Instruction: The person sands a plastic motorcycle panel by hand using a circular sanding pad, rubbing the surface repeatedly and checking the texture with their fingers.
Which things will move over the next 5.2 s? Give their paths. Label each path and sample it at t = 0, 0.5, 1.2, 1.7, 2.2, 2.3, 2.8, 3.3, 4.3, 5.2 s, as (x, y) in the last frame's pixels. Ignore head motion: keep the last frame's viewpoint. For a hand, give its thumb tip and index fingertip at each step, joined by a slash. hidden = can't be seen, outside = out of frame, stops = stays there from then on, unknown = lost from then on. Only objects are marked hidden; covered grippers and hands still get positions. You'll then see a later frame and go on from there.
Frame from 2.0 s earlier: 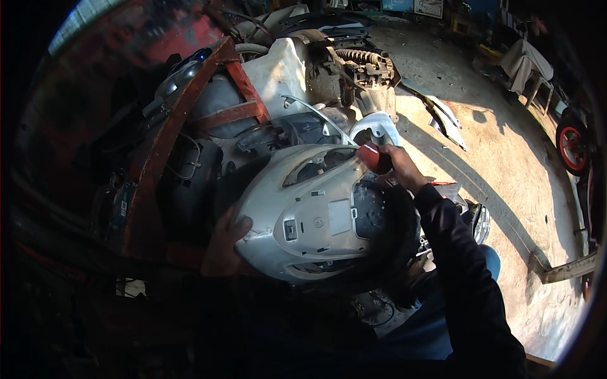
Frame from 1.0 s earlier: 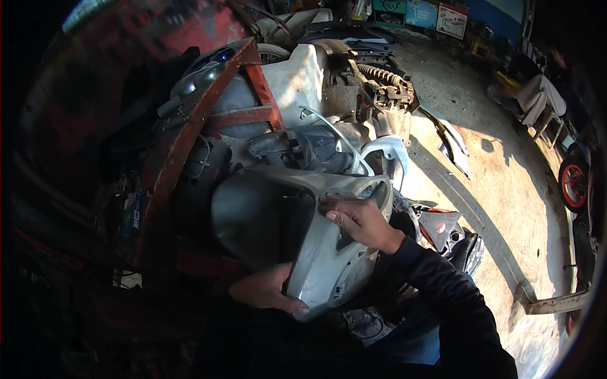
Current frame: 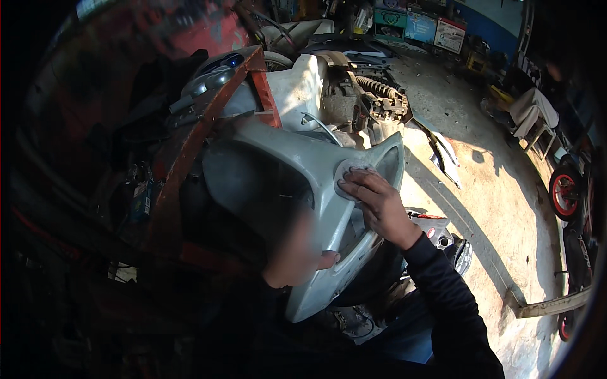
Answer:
white plastic motorcycle panel: (318, 180) (323, 181) (324, 170) (303, 142) (296, 143) (298, 155) (315, 179) (333, 179) (328, 192) (325, 184)
round sanding pad: (353, 178) (355, 214) (366, 169) (345, 122) (349, 125) (351, 135) (382, 153) (381, 166) (365, 169) (359, 181)
left hand: (335, 258)/(326, 210) (351, 262)/(340, 220) (384, 254)/(368, 226) (415, 198)/(395, 176) (412, 189)/(385, 166) (406, 200)/(392, 183) (364, 221)/(362, 195) (316, 204)/(312, 163) (310, 212)/(306, 180) (312, 209)/(300, 171)
right hand: (362, 203)/(344, 187) (365, 230)/(350, 215) (362, 181)/(363, 162) (343, 125)/(339, 115) (343, 148)/(341, 119) (347, 166)/(341, 127) (383, 174)/(380, 145) (357, 195)/(375, 158) (340, 208)/(358, 163) (336, 205)/(364, 163)

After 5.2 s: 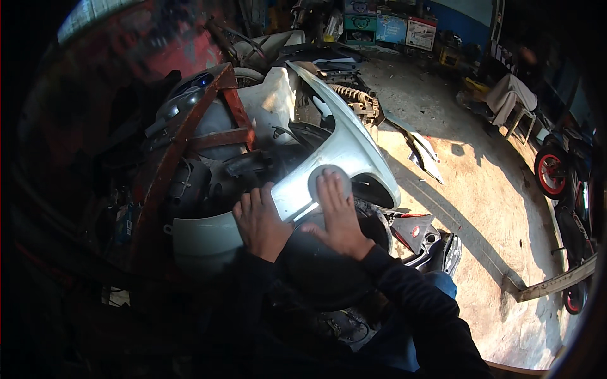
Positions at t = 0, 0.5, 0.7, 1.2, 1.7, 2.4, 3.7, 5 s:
round sanding pad: (329, 185) (314, 184) (335, 160) (330, 155) (330, 160) (336, 148) (349, 171) (312, 184)
right hand: (309, 211)/(333, 167) (299, 211)/(317, 167) (307, 195)/(330, 153) (304, 194)/(329, 146) (307, 190)/(330, 147) (305, 186)/(332, 144) (322, 189)/(349, 156) (294, 219)/(314, 163)

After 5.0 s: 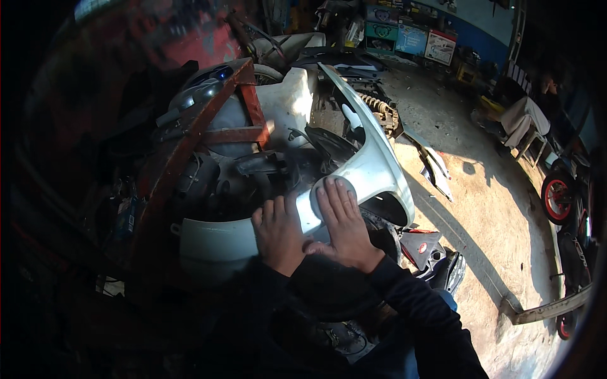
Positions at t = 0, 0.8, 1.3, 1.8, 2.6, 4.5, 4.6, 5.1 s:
white plastic motorcycle panel: (306, 208) (309, 204) (312, 202) (314, 203) (312, 203) (292, 217) (293, 221) (307, 219)
round sanding pad: (333, 196) (330, 202) (335, 196) (341, 186) (336, 184) (343, 177) (318, 208) (360, 177)
left hand: (307, 228)/(294, 192) (308, 232)/(295, 194) (307, 231)/(296, 194) (308, 229)/(296, 191) (309, 230)/(296, 189) (276, 250)/(257, 209) (284, 251)/(268, 209) (289, 254)/(273, 211)
right hand: (311, 231)/(337, 174) (317, 235)/(334, 178) (314, 229)/(334, 177) (317, 226)/(338, 172) (313, 223)/(335, 169) (325, 229)/(311, 189) (324, 239)/(314, 195) (333, 209)/(343, 175)

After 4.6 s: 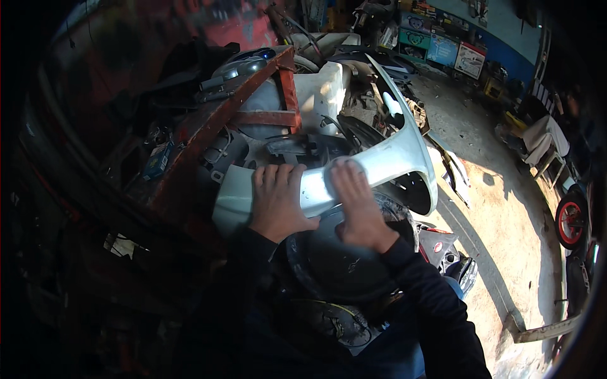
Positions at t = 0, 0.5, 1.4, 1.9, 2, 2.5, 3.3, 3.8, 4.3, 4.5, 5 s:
white plastic motorcycle panel: (321, 185) (335, 183) (329, 182) (330, 183) (329, 183) (332, 183) (336, 181) (330, 183) (324, 185) stops
round sanding pad: (345, 176) (387, 153) (372, 192) (361, 209) (355, 212) (363, 202) (384, 185) (363, 206) (348, 226) stops
right hand: (348, 209)/(343, 162) (358, 182)/(372, 148) (372, 217)/(360, 197) (368, 215)/(362, 168) (361, 218)/(355, 172) (370, 208)/(359, 165) (397, 185)/(394, 135) (369, 208)/(363, 157) (353, 228)/(339, 182) (355, 224)/(345, 177) (360, 225)/(344, 185)

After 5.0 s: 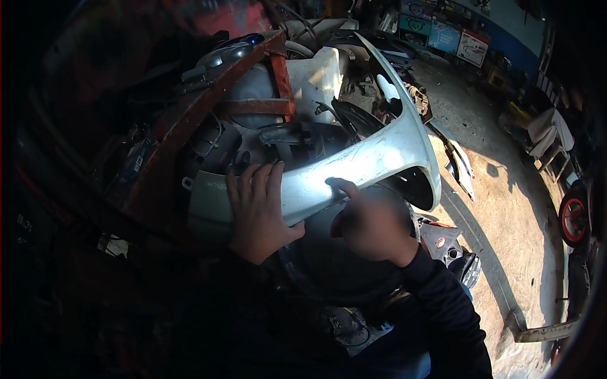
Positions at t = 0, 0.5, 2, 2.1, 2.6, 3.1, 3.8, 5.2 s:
white plastic motorcycle panel: (315, 180) (320, 180) (336, 179) (337, 178) (333, 175) (323, 173) (330, 175) (296, 180)
round sanding pad: (338, 225) (348, 206) (383, 164) (386, 168) (386, 162) (392, 179) (359, 202) (335, 172)
left hand: (295, 219)/(282, 166) (303, 211)/(293, 162) (319, 209)/(316, 161) (317, 209)/(313, 161) (309, 208)/(303, 160) (303, 208)/(294, 153) (317, 212)/(314, 163) (294, 216)/(273, 154)
right hand: (356, 226)/(337, 181) (352, 214)/(349, 166) (364, 190)/(365, 163) (367, 187)/(370, 160) (370, 184)/(370, 156) (394, 189)/(384, 164) (365, 197)/(360, 146) (342, 199)/(326, 173)

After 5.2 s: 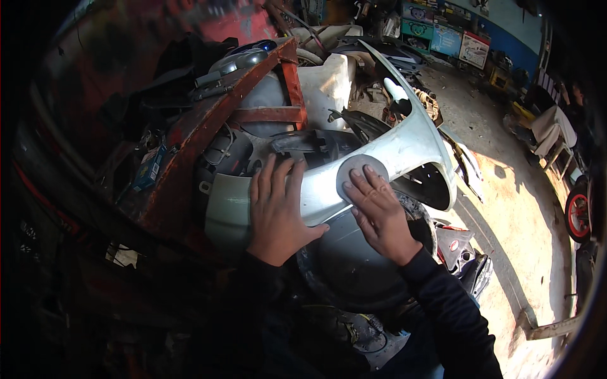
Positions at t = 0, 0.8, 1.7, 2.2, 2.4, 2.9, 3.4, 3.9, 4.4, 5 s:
white plastic motorcycle panel: (322, 187) (343, 190) (343, 189) (354, 182) (357, 183) (346, 186) (343, 186) (343, 186) (336, 186) (336, 190)
round sanding pad: (361, 178) (399, 156) (380, 174) (408, 155) (399, 147) (387, 145) (384, 168) (385, 166) (375, 162) (371, 148)
left hand: (319, 224)/(299, 161) (329, 225)/(309, 172) (325, 225)/(306, 172) (324, 224)/(304, 171) (325, 225)/(306, 170) (323, 224)/(302, 169) (324, 224)/(304, 170) (326, 221)/(305, 168) (326, 218)/(303, 167) (332, 219)/(310, 169)
right hand: (368, 206)/(353, 180) (382, 183)/(383, 156) (377, 196)/(375, 171) (392, 181)/(392, 159) (381, 182)/(378, 157) (379, 178)/(376, 155) (388, 185)/(386, 166) (373, 201)/(369, 180) (375, 179)/(375, 155) (370, 169)/(367, 149)

